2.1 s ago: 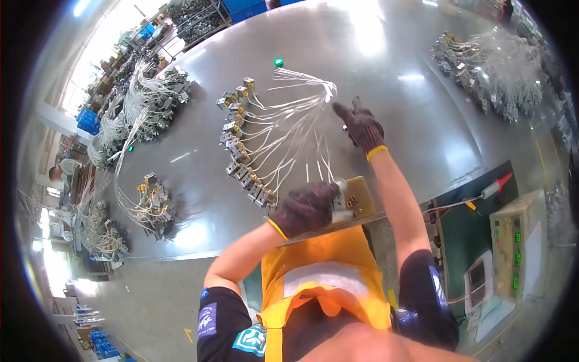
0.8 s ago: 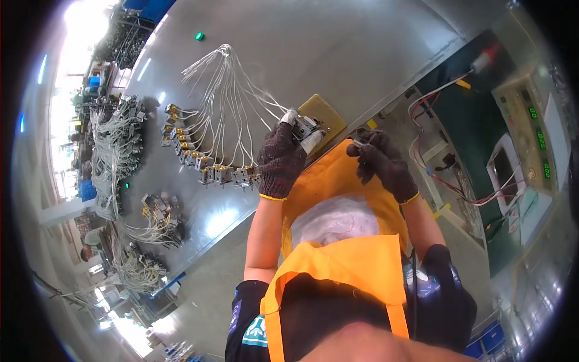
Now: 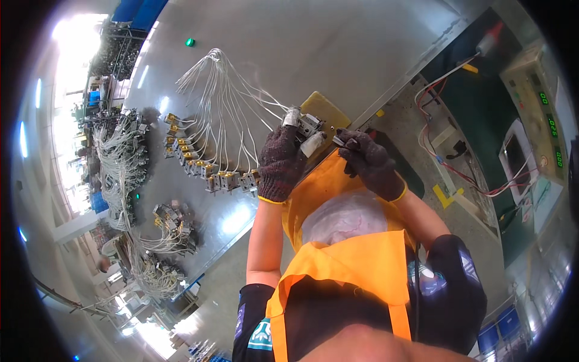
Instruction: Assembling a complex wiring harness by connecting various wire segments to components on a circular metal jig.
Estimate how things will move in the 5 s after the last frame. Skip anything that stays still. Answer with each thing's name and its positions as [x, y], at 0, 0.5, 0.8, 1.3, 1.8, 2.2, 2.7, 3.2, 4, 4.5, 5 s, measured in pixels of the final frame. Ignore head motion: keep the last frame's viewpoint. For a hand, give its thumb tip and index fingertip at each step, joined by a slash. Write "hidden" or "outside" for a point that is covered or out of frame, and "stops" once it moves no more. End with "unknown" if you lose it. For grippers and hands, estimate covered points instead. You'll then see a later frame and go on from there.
small metal adjusting tool: [339, 141] [323, 132] [328, 132] [332, 130] hidden hidden hidden [339, 138] [331, 140] [335, 123] [339, 106]
left hand: [319, 141]/[296, 112] [316, 137]/[297, 110] [321, 140]/[300, 112] [319, 128]/[298, 107] [322, 125]/[294, 110] [322, 139]/[305, 119] [321, 128]/[302, 114] [325, 132]/[288, 108] [327, 134]/[308, 113] [324, 121]/[310, 111] [317, 135]/[296, 117]
right hand: [343, 154]/[340, 135] [328, 151]/[322, 133] [332, 150]/[327, 136] [333, 137]/[329, 122] [336, 142]/[329, 125] [330, 157]/[327, 139] [337, 145]/[329, 135] [348, 143]/[337, 139] [338, 152]/[332, 139] [338, 141]/[333, 136] [348, 113]/[337, 110]

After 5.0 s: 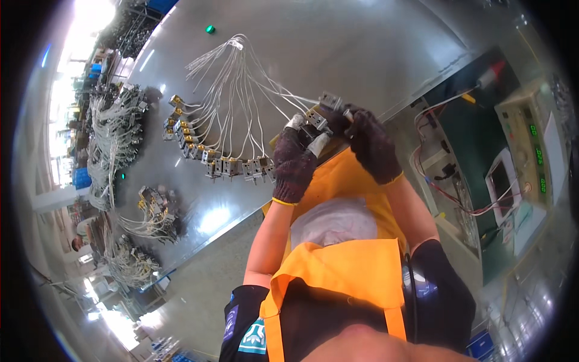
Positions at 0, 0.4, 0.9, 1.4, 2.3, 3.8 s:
small metal adjusting tool: [348, 114] [354, 103] [347, 145] [344, 139] [345, 132] hidden
left hand: [323, 138]/[305, 118] [324, 143]/[309, 119] [330, 135]/[309, 116] [338, 135]/[326, 118] [328, 148]/[314, 120] [341, 117]/[322, 106]
right hand: [356, 122]/[346, 118] [358, 118]/[354, 109] [354, 152]/[349, 139] [346, 147]/[340, 137] [359, 121]/[346, 121] [344, 147]/[336, 143]

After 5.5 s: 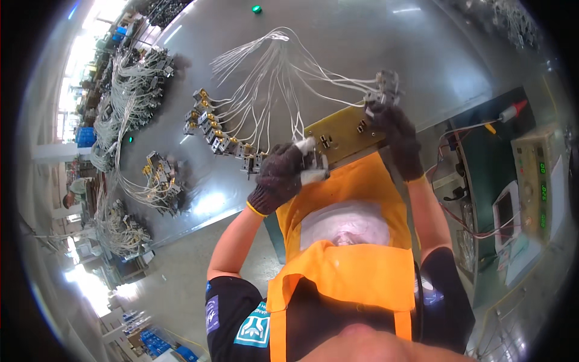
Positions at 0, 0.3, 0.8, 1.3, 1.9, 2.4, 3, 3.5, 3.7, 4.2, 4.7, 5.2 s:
tied bundle of white wires with metal components: [276, 101] [278, 88] [289, 81] [287, 81] [292, 83] [290, 83] [289, 86] [298, 83] [293, 83] [293, 85] [289, 85] [299, 85]
small metal adjusting tool: [370, 111] [391, 125] [379, 148] [389, 131] [385, 113] [369, 144] [374, 137] [395, 110] [388, 129] [390, 122] [391, 115] [392, 109]
left hand: [323, 175]/[315, 142] [343, 135]/[331, 108] [358, 134]/[344, 107] [368, 128]/[352, 111] [355, 135]/[341, 109] [365, 135]/[350, 111] [369, 135]/[356, 115] [362, 136]/[350, 114] [364, 135]/[349, 112] [368, 128]/[355, 113] [372, 131]/[355, 118] [357, 134]/[346, 108]
right hand: [378, 117]/[372, 109] [402, 129]/[393, 120] [388, 153]/[380, 144] [376, 145]/[372, 136] [397, 119]/[386, 116] [378, 149]/[373, 140] [378, 146]/[368, 137] [405, 113]/[394, 109] [399, 132]/[390, 127] [374, 147]/[372, 136] [376, 145]/[371, 136] [394, 119]/[389, 109]

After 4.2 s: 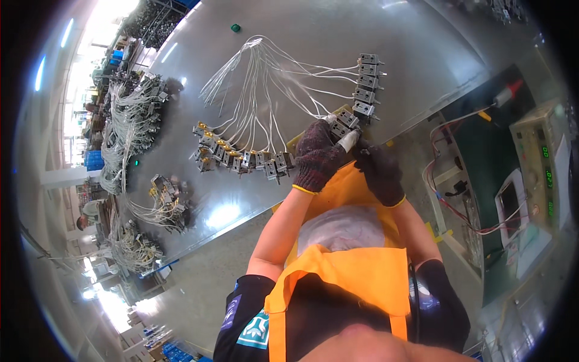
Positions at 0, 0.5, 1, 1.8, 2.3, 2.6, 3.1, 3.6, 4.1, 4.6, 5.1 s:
tied bundle of white wires with metal components: [271, 103] [269, 103] [277, 102] [272, 103] [271, 103] [271, 105] [264, 106] [262, 112] [268, 109] [283, 98] [288, 95]
small metal adjusting tool: [372, 126] [373, 119] [374, 112] [359, 159] [345, 162] [337, 164] [322, 167] [309, 147] [329, 151] [376, 121] [361, 157]
left hand: [350, 135]/[337, 122] [355, 138]/[339, 126] [340, 143]/[327, 118] [343, 143]/[331, 120] [354, 126]/[344, 115] [354, 134]/[337, 118] [294, 180]/[274, 146] [312, 167]/[294, 139] [329, 165]/[313, 134] [329, 143]/[317, 118] [343, 145]/[328, 120]
right hand: [359, 154]/[356, 142] [361, 151]/[355, 143] [376, 122]/[370, 113] [366, 166]/[361, 154] [361, 150]/[356, 142] [362, 160]/[355, 152] [332, 168]/[324, 159] [318, 150]/[312, 142] [339, 155]/[333, 147] [386, 124]/[379, 117] [371, 157]/[362, 153]

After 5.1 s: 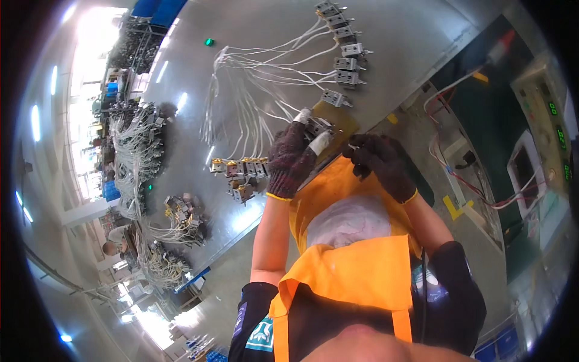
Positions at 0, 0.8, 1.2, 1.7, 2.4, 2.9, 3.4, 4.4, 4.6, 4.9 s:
small metal adjusting tool: [352, 147] [350, 144] [349, 143] [361, 119] [355, 132] [351, 141] [366, 118] [347, 123] [343, 124] [354, 109]
left hand: [330, 138]/[312, 115] [337, 127]/[316, 114] [332, 142]/[309, 117] [331, 138]/[310, 113] [334, 128]/[313, 114] [334, 133]/[310, 114] [330, 134]/[313, 113] [337, 134]/[321, 116] [320, 145]/[303, 119] [331, 137]/[312, 114]
right hand: [361, 146]/[353, 142] [345, 144]/[342, 138] [353, 136]/[344, 140] [371, 121]/[361, 118] [347, 143]/[339, 131] [353, 134]/[345, 135] [375, 121]/[365, 114] [349, 139]/[348, 152] [351, 125]/[346, 134] [369, 108]/[355, 109]

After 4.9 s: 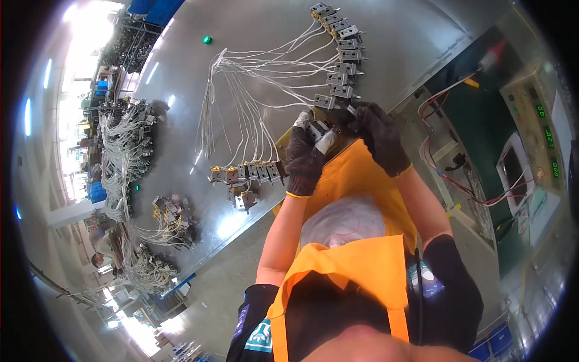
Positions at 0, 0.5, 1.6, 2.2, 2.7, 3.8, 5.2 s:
tied bundle of white wires with metal components: [266, 98] [277, 99] [257, 110] [274, 101] [269, 99] [272, 83] [274, 85]
small metal adjusting tool: [352, 110] [343, 142] [351, 142] hidden hidden [345, 137] [342, 142]
left hand: [328, 137]/[309, 115] [324, 135]/[313, 117] [334, 135]/[305, 114] [280, 182]/[269, 156] [269, 177]/[265, 150] [327, 134]/[308, 115] [330, 137]/[314, 115]
right hand: [367, 110]/[353, 111] [355, 146]/[346, 136] [354, 144]/[346, 146] [296, 168]/[291, 160] [300, 150]/[296, 141] [346, 147]/[338, 137] [354, 141]/[345, 135]

